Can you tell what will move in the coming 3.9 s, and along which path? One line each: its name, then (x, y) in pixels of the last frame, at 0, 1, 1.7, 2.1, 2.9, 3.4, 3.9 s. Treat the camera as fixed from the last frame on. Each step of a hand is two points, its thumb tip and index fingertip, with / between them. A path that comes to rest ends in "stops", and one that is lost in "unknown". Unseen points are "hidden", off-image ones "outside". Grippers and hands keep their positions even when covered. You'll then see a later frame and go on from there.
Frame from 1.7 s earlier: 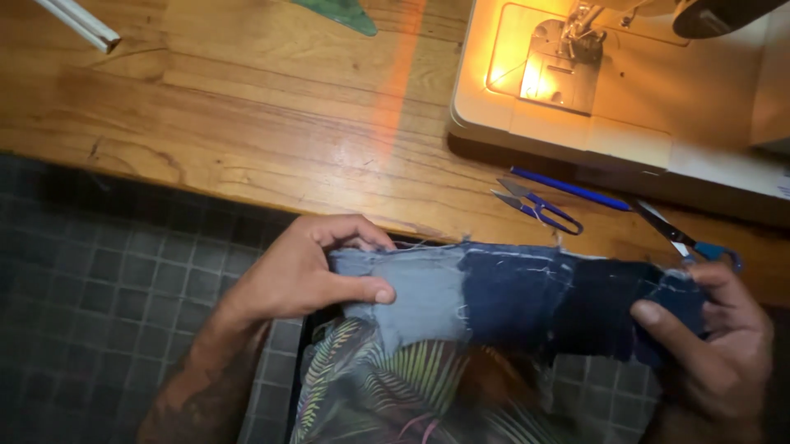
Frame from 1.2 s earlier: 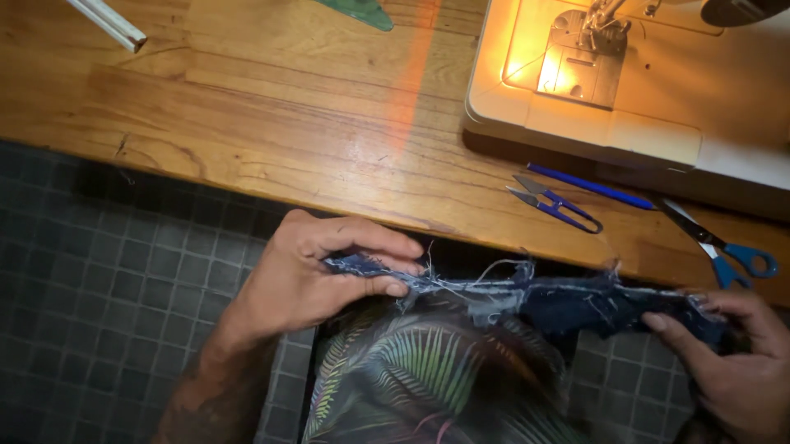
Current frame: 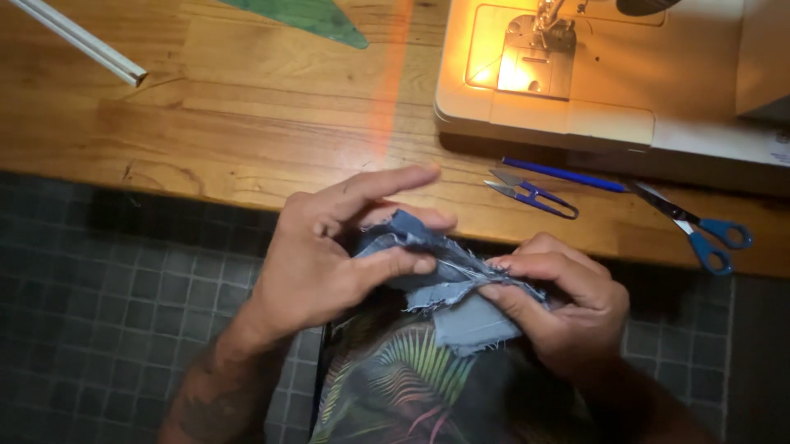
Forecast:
patchwork denim strip: (457, 290) (471, 270) (463, 289) (479, 286) (475, 274) (470, 280) (463, 293)
left hand: (436, 264)/(434, 170) (460, 283)/(471, 272) (459, 272)/(457, 260) (448, 267)/(457, 260) (448, 273)/(443, 269) (443, 274)/(450, 268) (441, 281)/(448, 269)
right hand: (480, 284)/(494, 269) (507, 279)/(504, 271) (481, 288)/(503, 284) (497, 284)/(513, 265) (495, 291)/(498, 276) (486, 284)/(489, 271) (478, 295)/(483, 274)

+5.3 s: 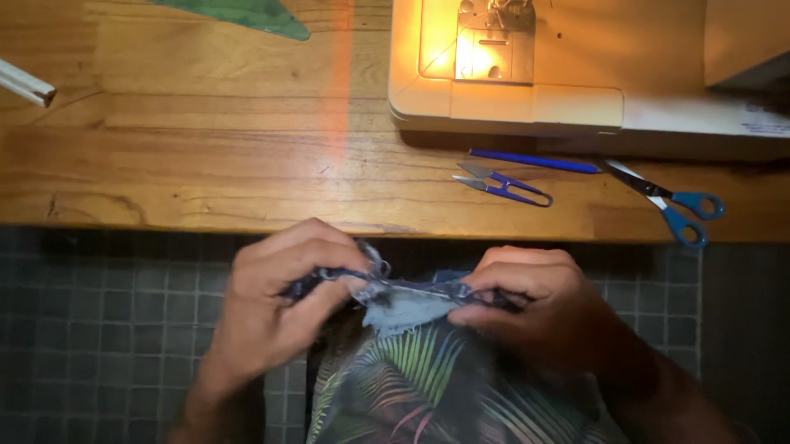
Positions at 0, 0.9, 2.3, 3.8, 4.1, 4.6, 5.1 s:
patchwork denim strip: (413, 300) (400, 313) (391, 311) (371, 307) (375, 307) (386, 287) (392, 284)
left hand: (360, 274)/(369, 269) (339, 291)/(334, 290) (321, 285)/(326, 276) (255, 267)/(256, 259) (253, 271)/(254, 265) (272, 262)/(264, 261) (277, 285)/(268, 278)
right hand: (448, 322)/(462, 300) (458, 306)/(476, 296) (459, 305)/(468, 313) (492, 312)/(492, 317) (505, 312)/(492, 312) (512, 296)/(502, 293) (525, 280)/(521, 273)

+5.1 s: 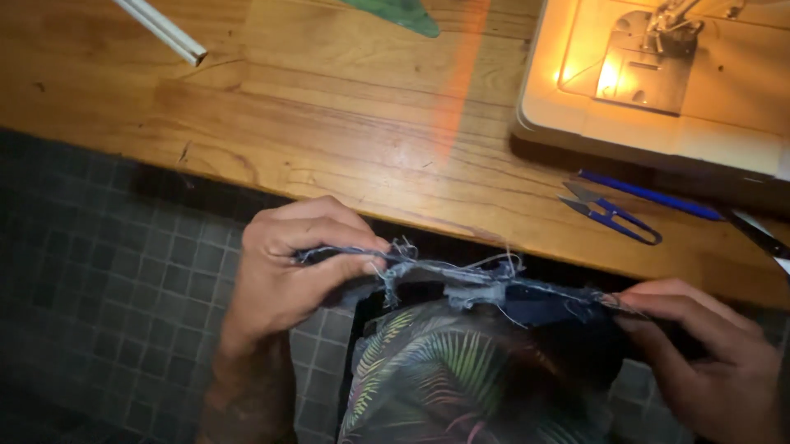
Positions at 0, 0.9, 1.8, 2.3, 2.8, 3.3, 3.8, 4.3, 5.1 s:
patchwork denim strip: (488, 287) (516, 287) (582, 193) (576, 169) (574, 162) (571, 163) (583, 179) (516, 220) (599, 266)
left hand: (388, 263)/(382, 255) (379, 251)/(388, 259) (433, 170)/(434, 186) (443, 187)/(442, 184) (433, 185)/(445, 178) (439, 209)/(436, 185) (407, 180)/(410, 179) (447, 188)/(449, 181) (520, 266)/(522, 223)
right hand: (622, 315)/(618, 307) (642, 307)/(638, 294) (466, 192)/(468, 184) (471, 171)/(470, 165) (482, 180)/(477, 165) (495, 172)/(479, 132) (467, 184)/(487, 197) (537, 217)/(538, 189) (611, 251)/(624, 238)

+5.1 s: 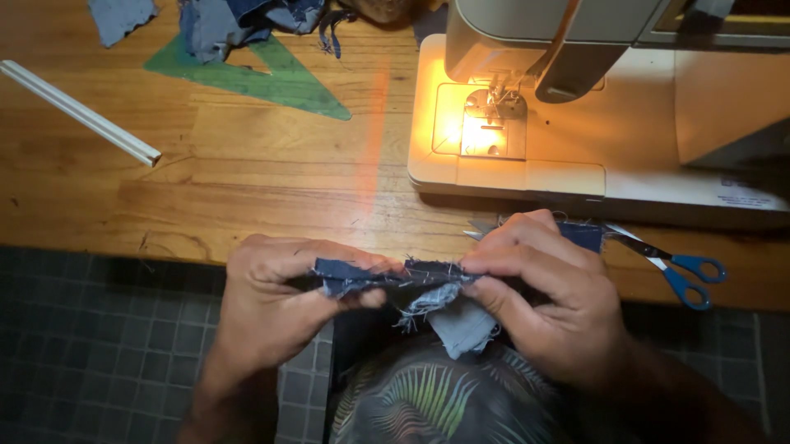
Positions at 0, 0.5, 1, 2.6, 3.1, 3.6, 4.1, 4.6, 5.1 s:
patchwork denim strip: (451, 294) (450, 291) (446, 306) (450, 228) (452, 233) (444, 247) (423, 250) (381, 241) (456, 228)
left hand: (392, 303)/(386, 269) (387, 271)/(383, 250) (381, 247)/(404, 240) (434, 152)/(454, 145) (431, 170)/(450, 156) (417, 189)/(433, 179) (405, 191)/(424, 155) (375, 187)/(370, 197) (484, 177)/(482, 168)
right hand: (459, 280)/(466, 268) (476, 269)/(474, 268) (477, 296)/(488, 300) unknown

